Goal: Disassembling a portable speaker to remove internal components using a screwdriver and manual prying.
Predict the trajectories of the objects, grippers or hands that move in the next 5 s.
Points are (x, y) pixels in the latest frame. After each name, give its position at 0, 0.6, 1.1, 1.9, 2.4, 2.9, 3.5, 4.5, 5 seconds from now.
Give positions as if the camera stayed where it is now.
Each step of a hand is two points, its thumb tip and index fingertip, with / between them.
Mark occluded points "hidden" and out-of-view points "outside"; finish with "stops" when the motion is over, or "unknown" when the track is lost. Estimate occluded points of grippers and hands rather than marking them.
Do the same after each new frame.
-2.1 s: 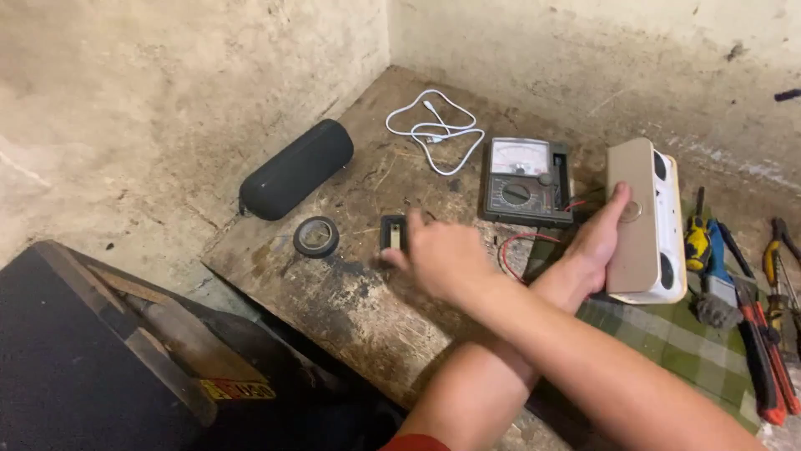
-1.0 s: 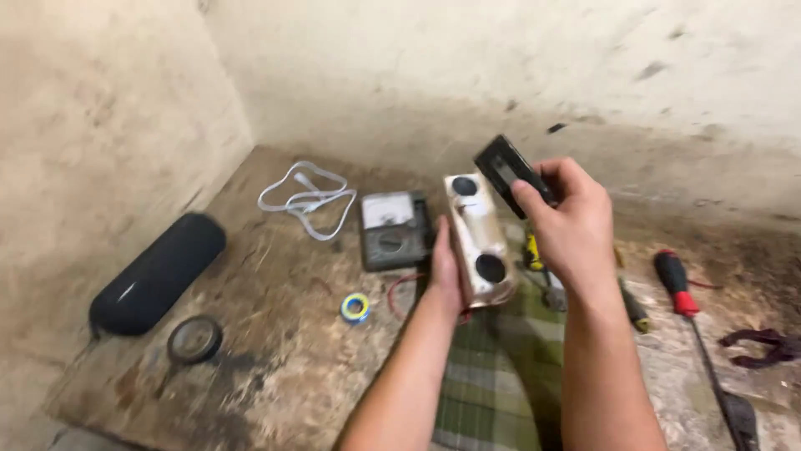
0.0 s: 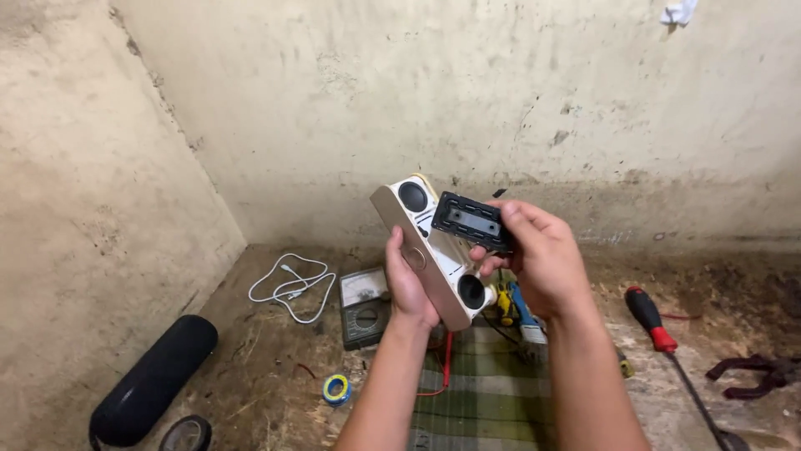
white and tan portable speaker: (433, 251) (422, 252) (406, 249) (403, 247) (401, 248) (401, 250) (410, 250) (407, 243) (399, 242)
black rectangular passive radiator panel: (476, 223) (451, 215) (405, 239) (416, 231) (409, 239) (418, 238) (413, 248) (419, 238) (412, 234)
left hand: (411, 223)/(445, 213) (377, 218)/(418, 204) (361, 235)/(402, 210) (362, 230)/(402, 207) (357, 234)/(398, 212) (363, 232)/(402, 209) (370, 234)/(418, 214) (369, 221)/(405, 210) (363, 221)/(404, 210)
right hand: (507, 206)/(485, 207) (479, 223)/(468, 203) (421, 274)/(406, 234) (434, 263)/(432, 225) (423, 269)/(422, 230) (442, 252)/(437, 222) (433, 254)/(430, 231) (424, 257)/(408, 232) (421, 256)/(411, 222)

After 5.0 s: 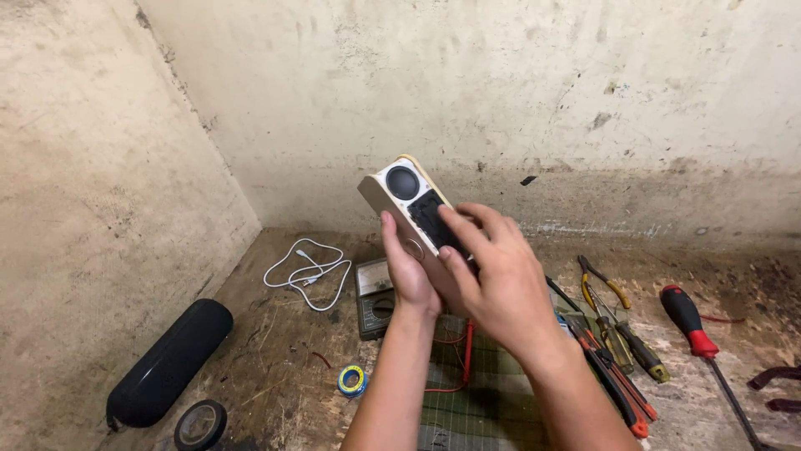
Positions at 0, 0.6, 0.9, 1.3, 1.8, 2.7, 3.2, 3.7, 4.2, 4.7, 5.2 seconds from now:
white and tan portable speaker: (421, 232) (443, 198) (493, 219) (547, 212) (474, 240) (468, 242) (450, 227) (436, 224) (439, 225) (440, 223) (453, 224)
black rectangular passive radiator panel: (437, 224) (441, 177) (507, 193) (550, 194) (475, 229) (516, 180) (505, 184) (481, 183) (488, 181) (491, 189) (497, 182)
left hand: (383, 208)/(427, 197) (399, 204)/(417, 171) (533, 249)/(464, 202) (487, 243)/(492, 206) (440, 207)/(468, 199) (449, 198)/(468, 217) (440, 192)/(436, 197) (437, 198)/(410, 199) (442, 203)/(418, 203) (431, 197)/(422, 201) (435, 189)/(428, 184)
right hand: (447, 248)/(436, 211) (495, 206)/(540, 166) (558, 186)/(559, 174) (591, 194)/(593, 164) (488, 269)/(484, 192) (558, 196)/(532, 178) (528, 200)/(516, 182) (475, 238)/(491, 183) (485, 228)/(494, 181) (500, 223)/(504, 184) (522, 209)/(516, 186)

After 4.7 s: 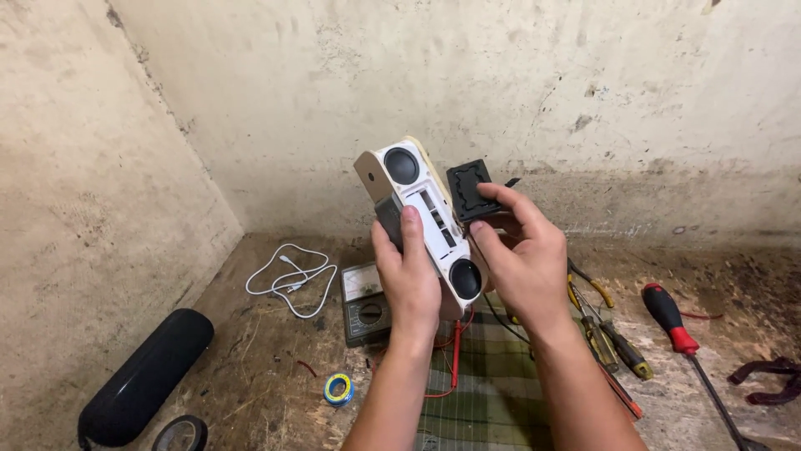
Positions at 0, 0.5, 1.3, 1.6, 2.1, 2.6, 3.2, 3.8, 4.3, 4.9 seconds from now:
black rectangular passive radiator panel: (473, 192) (478, 185) (436, 221) (436, 223) (467, 211) (436, 214) (436, 209) (436, 218) (429, 221) (428, 227)
left hand: (413, 201)/(405, 205) (416, 193)/(410, 188) (392, 208)/(419, 197) (396, 209)/(418, 199) (391, 203)/(417, 197) (402, 202)/(407, 200) (398, 202)/(411, 198) (392, 203)/(415, 215) (393, 201)/(417, 215) (410, 215)/(414, 202)
right hand: (483, 226)/(486, 187) (504, 211)/(497, 188) (462, 243)/(456, 215) (458, 247)/(453, 217) (499, 216)/(506, 202) (461, 234)/(452, 239) (463, 223)/(455, 207) (439, 244)/(430, 226) (441, 261)/(423, 233) (465, 258)/(461, 191)

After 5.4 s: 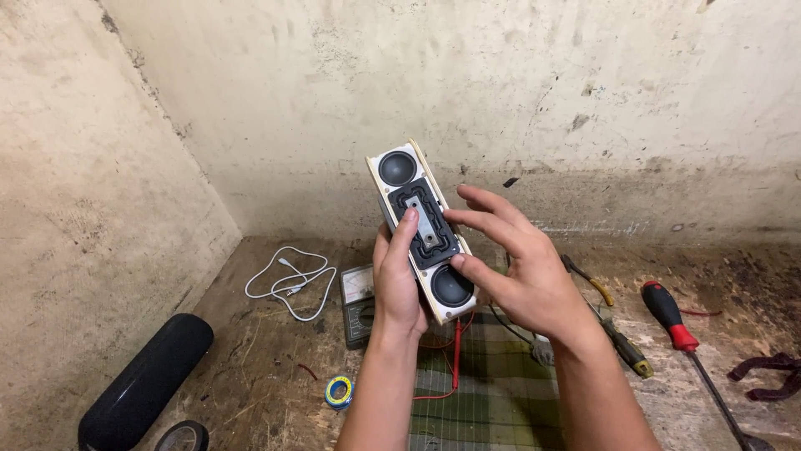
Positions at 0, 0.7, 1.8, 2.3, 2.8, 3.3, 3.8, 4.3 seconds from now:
white and tan portable speaker: (422, 231) (423, 232) (420, 233) (421, 233) (427, 231) (438, 243) (430, 235) (436, 231)
left hand: (411, 214)/(415, 204) (411, 215)/(420, 206) (404, 212)/(419, 209) (413, 210)/(413, 215) (445, 225)/(424, 214) (437, 227)/(435, 225) (432, 226)/(419, 213) (457, 240)/(426, 208)
right hand: (457, 258)/(446, 215) (449, 260)/(447, 222) (463, 242)/(460, 242) (456, 256)/(453, 246) (463, 253)/(464, 246) (469, 252)/(467, 248) (459, 262)/(462, 252) (458, 261)/(459, 208)

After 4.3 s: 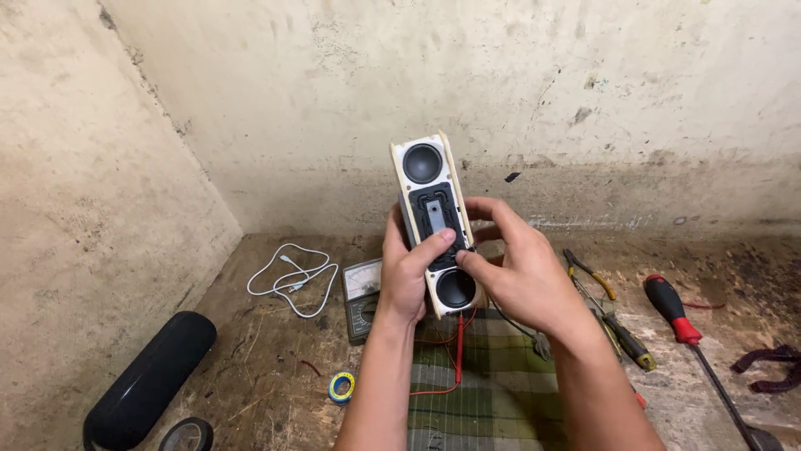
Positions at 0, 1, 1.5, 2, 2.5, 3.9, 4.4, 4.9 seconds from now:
white and tan portable speaker: (438, 225) (454, 231) (438, 235) (442, 234) (447, 234) (445, 238) stops
black rectangular passive radiator panel: (439, 225) (457, 250) (438, 243) stops
left hand: (459, 235)/(428, 203) (458, 230)/(442, 190) (425, 215)/(430, 195) (455, 235)/(430, 200) (444, 232)/(432, 200) (442, 230)/(437, 211) (428, 226)/(422, 205) (404, 212)/(430, 203)
right hand: (461, 255)/(461, 203) (481, 226)/(477, 167) (452, 282)/(461, 182) (468, 255)/(466, 182) (476, 254)/(468, 180) (472, 271)/(469, 190) (476, 268)/(457, 197) (483, 234)/(464, 195)

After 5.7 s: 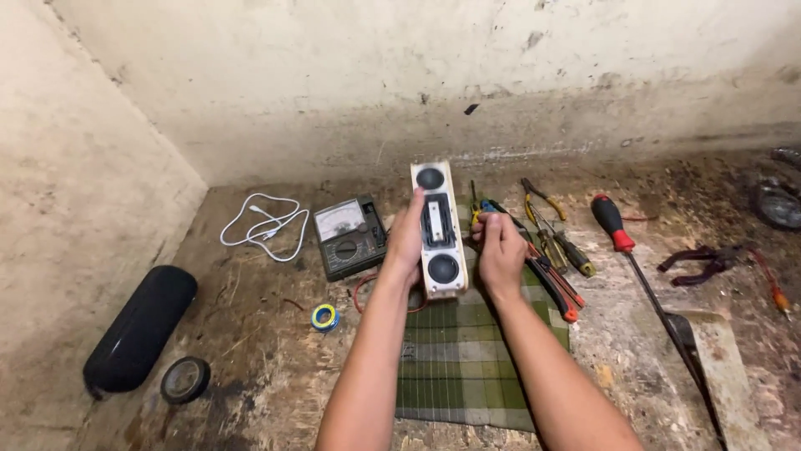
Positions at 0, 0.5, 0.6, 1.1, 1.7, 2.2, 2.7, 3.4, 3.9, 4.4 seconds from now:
white and tan portable speaker: (438, 229) (445, 255) (443, 260) (441, 259) stops
black rectangular passive radiator panel: (436, 222) (446, 249) (444, 252) (439, 250) (436, 249) stops
left hand: (439, 184)/(445, 206) (431, 222)/(436, 234) (423, 227)/(435, 246) (367, 244)/(364, 234) (264, 299)/(268, 293) (267, 294)/(263, 293) (244, 289)/(243, 287) (263, 295)/(261, 293) (251, 297)/(253, 291) (259, 298)/(257, 294)
right hand: (496, 216)/(480, 222) (458, 225)/(456, 222) (458, 229)/(453, 226) (450, 228)/(451, 224) (447, 225)/(448, 221) stops

